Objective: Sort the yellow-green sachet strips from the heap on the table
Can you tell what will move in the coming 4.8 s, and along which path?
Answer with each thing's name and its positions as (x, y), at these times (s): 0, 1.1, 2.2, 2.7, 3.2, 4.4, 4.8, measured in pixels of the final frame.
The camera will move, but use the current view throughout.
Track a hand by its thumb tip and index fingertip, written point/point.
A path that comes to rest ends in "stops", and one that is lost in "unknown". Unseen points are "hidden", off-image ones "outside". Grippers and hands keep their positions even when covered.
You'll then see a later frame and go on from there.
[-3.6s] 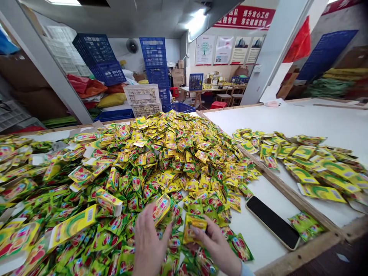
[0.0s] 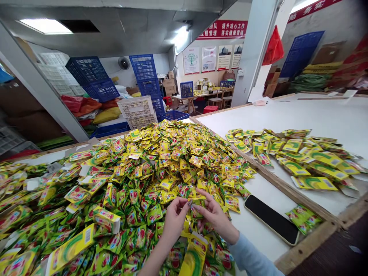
yellow carton: hidden (177, 231) (194, 247) (200, 254) hidden hidden hidden
small bunch of yellow-green sachets: (192, 203) (199, 201) (199, 237) hidden hidden hidden hidden
left hand: (186, 198)/(187, 202) (182, 225)/(188, 228) outside/(192, 225) (190, 261)/(187, 230) (142, 213)/(139, 198) (151, 229)/(151, 231) (172, 257)/(169, 258)
right hand: (197, 205)/(197, 199) (196, 213)/(196, 208) (207, 236)/(207, 241) (203, 242)/(206, 247) unknown

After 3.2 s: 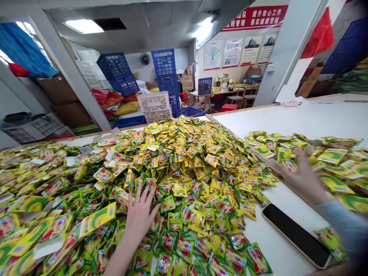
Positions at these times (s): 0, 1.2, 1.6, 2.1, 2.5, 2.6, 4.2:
yellow carton: (123, 198) (123, 198) (123, 198) (123, 198) (162, 225) (181, 242) (213, 261)
small bunch of yellow-green sachets: hidden (192, 237) (186, 238) (207, 224) (208, 211) (204, 210) hidden
left hand: (157, 201)/(155, 186) (165, 217)/(165, 218) (184, 247)/(181, 246) (128, 207)/(136, 194) (166, 227)/(166, 215) (189, 245)/(188, 230) outside/(223, 245)

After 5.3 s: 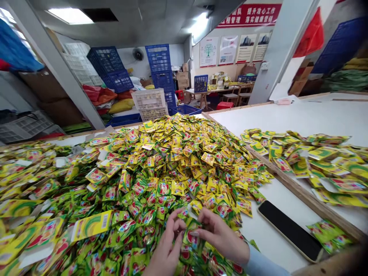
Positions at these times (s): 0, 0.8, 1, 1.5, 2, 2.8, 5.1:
yellow carton: (91, 225) (142, 224) (182, 232) (172, 237) (195, 245) (209, 264) hidden
small bunch of yellow-green sachets: (191, 222) (211, 227) (197, 236) (220, 229) (216, 212) (207, 246) hidden
left hand: (185, 233)/(185, 213) (131, 229)/(145, 205) (172, 236)/(178, 209) (194, 245)/(194, 229) (210, 266)/(211, 250) outside/(218, 257) (115, 154)/(114, 150)
right hand: (194, 234)/(194, 226) (206, 234)/(201, 226) (196, 245)/(194, 233) (216, 225)/(214, 221) (211, 217)/(213, 207) (214, 243)/(211, 250) unknown

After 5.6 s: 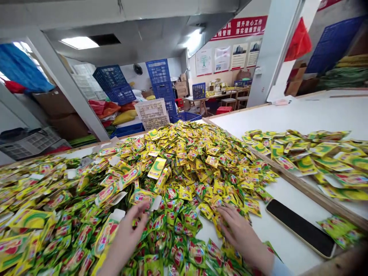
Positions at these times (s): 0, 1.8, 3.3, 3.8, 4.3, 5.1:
yellow carton: hidden (109, 250) outside (318, 158) hidden hidden
left hand: (147, 210)/(147, 200) (120, 259)/(107, 243) outside/(232, 256) (191, 232)/(189, 215) (190, 224)/(189, 222) (197, 233)/(191, 218)

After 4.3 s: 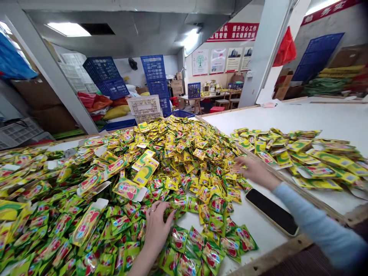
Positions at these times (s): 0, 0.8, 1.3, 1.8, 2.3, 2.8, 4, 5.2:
yellow carton: (146, 172) (146, 172) (146, 172) (138, 177) (185, 244) (191, 252) hidden hidden
small bunch of yellow-green sachets: hidden (181, 208) (201, 206) (214, 209) (193, 222) (197, 245) hidden hidden
left hand: (173, 210)/(173, 208) (178, 216)/(174, 204) (170, 191)/(165, 175) (149, 181)/(148, 174) (206, 265)/(204, 243) outside/(207, 251) (182, 205)/(187, 202) unknown

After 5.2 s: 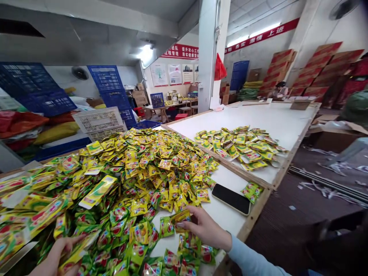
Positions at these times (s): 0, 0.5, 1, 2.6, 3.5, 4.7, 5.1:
yellow carton: hidden outside (150, 273) hidden hidden hidden hidden
yellow carton: (99, 191) (99, 191) (99, 191) (99, 191) (133, 208) outside outside
small bunch of yellow-green sachets: (181, 219) (155, 245) (157, 259) hidden hidden hidden hidden
small bunch of yellow-green sachets: hidden hidden hidden (136, 264) (164, 229) outside outside
right hand: (178, 227)/(178, 223) (155, 255)/(156, 243) (165, 256)/(160, 258) (140, 262)/(147, 253) (167, 239)/(162, 245) outside (171, 271)/outside

